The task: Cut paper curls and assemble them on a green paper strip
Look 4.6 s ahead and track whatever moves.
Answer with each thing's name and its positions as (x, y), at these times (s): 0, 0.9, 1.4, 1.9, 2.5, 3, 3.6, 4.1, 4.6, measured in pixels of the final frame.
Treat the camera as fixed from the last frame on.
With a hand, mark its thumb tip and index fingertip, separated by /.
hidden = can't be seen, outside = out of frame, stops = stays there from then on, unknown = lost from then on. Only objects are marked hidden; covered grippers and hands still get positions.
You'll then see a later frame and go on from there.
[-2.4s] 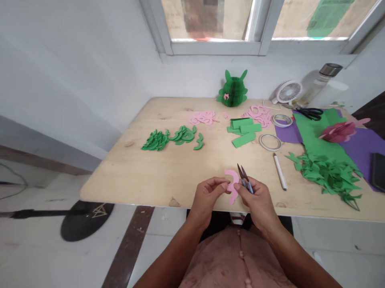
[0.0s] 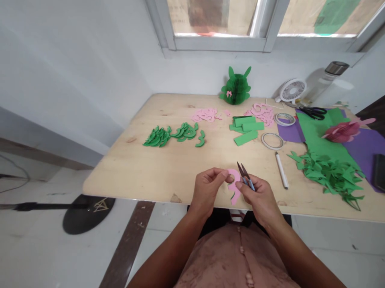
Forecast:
left hand: (230, 172)/(230, 176) (227, 177)/(230, 179) (234, 190)/(232, 184) (234, 187)/(232, 183) (231, 190)/(232, 182) (231, 189)/(232, 181) (228, 177)/(227, 174) (229, 172)/(228, 175) (228, 172)/(227, 175)

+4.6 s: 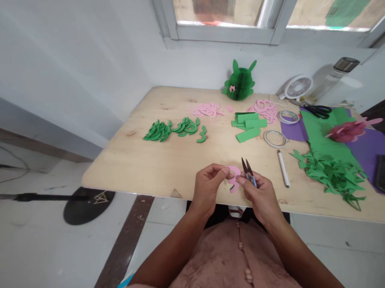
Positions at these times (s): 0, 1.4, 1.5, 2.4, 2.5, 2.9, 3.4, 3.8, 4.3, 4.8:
pink curly paper cutout: (234, 178) (234, 177) (234, 178) (235, 194) (233, 194) (233, 194) (236, 197) (236, 192) (234, 187) (234, 187)
blue-handled thread snips: (249, 174) (248, 173) (247, 173) (247, 185) (247, 185) (253, 190) (254, 194) (252, 193) (250, 187) (249, 187)
left hand: (230, 169)/(229, 173) (235, 172)/(233, 174) (236, 172)/(233, 174) (237, 197)/(234, 200) (234, 197)/(231, 200) (233, 195)/(229, 197) (237, 197)/(232, 199) (236, 192)/(233, 195) (236, 185)/(232, 189) (236, 186)/(232, 190)
right hand: (237, 179)/(238, 178) (236, 177)/(235, 178) (236, 177)/(236, 180) (234, 192)/(237, 194) (235, 193)/(236, 193) (241, 197)/(241, 200) (245, 198)/(244, 205) (243, 196)/(243, 205) (243, 190)/(246, 202) (241, 193)/(248, 202)

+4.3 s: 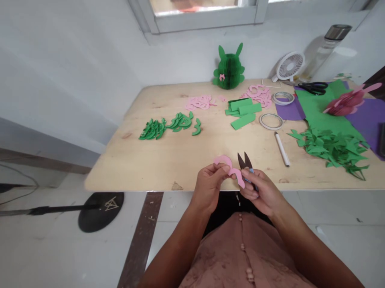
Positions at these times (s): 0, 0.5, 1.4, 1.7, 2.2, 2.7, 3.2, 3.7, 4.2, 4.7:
pink curly paper cutout: (231, 170) (231, 170) (231, 170) (233, 171) (236, 173) (235, 177) (236, 182) (230, 166) (233, 164) (233, 165)
blue-handled thread snips: (247, 168) (246, 168) (246, 167) (252, 160) (248, 161) (245, 165) (240, 168) (255, 168) (247, 168) (248, 165)
left hand: (232, 167)/(229, 172) (232, 168)/(229, 173) (232, 168)/(230, 172) (233, 170)/(231, 175) (238, 173)/(236, 178) (233, 171)/(231, 171) (232, 173)/(231, 177) (221, 163)/(218, 167) (224, 163)/(222, 167) (223, 163)/(223, 162)
right hand: (241, 172)/(245, 183) (239, 175)/(247, 183) (240, 172)/(249, 184) (241, 166)/(239, 168) (236, 170)/(238, 171) (234, 173)/(238, 177) (231, 175)/(233, 180) (243, 170)/(243, 171) (236, 168)/(235, 168) (238, 166)/(237, 170)

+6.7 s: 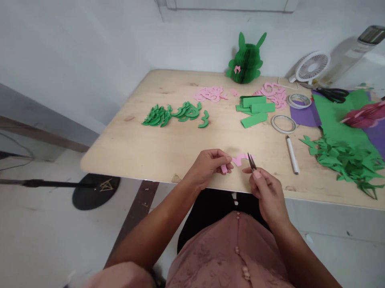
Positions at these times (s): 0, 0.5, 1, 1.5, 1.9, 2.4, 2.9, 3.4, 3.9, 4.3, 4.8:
pink curly paper cutout: (236, 161) (237, 159) (238, 158) (242, 158) stops
blue-handled thread snips: (253, 166) (250, 174) (247, 176) (247, 171) stops
left hand: (235, 160)/(230, 163) (234, 157)/(228, 160) (235, 157)/(230, 159) (239, 157)/(234, 160) (241, 157)/(237, 159) stops
right hand: (252, 171)/(243, 171) (253, 179)/(245, 184) (251, 181)/(242, 187) (251, 176)/(241, 182) (253, 174)/(243, 182) stops

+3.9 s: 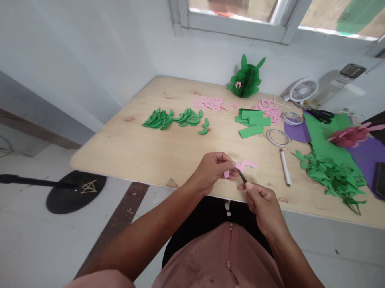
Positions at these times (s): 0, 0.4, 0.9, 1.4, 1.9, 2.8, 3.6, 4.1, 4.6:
blue-handled thread snips: (244, 178) (244, 178) (243, 178) (243, 177) (243, 177) (244, 177) (242, 177) (242, 177) (261, 181)
right hand: (247, 183)/(239, 189) (247, 183)/(238, 189) (247, 183)/(239, 189) (247, 182)/(239, 189) (247, 183)/(240, 189) (247, 183)/(240, 190) (245, 182)/(239, 190) (245, 182)/(239, 190) (260, 185)/(250, 185)

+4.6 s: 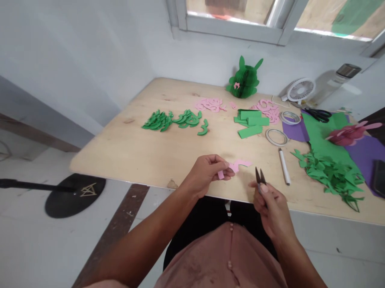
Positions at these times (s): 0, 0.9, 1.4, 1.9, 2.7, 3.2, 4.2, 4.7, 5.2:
pink curly paper cutout: (235, 166) (238, 175) (237, 176) (234, 179) (230, 181) (229, 183) stops
blue-handled thread snips: (261, 180) (264, 170) (264, 171) (257, 172) (250, 174) (251, 174) (251, 173) (249, 180) (245, 188)
left hand: (233, 165)/(228, 167) (234, 173)/(232, 177) (230, 173)/(232, 176) (235, 171)/(236, 174) (236, 177)/(234, 180) (237, 179)/(233, 182) (233, 178)/(229, 180) stops
right hand: (260, 184)/(250, 185) (251, 171)/(256, 180) (250, 172)/(257, 182) (245, 176)/(249, 184) (239, 178)/(238, 181) (239, 176)/(238, 182) (241, 177)/(239, 180) (240, 182)/(238, 188) (248, 191)/(240, 199)

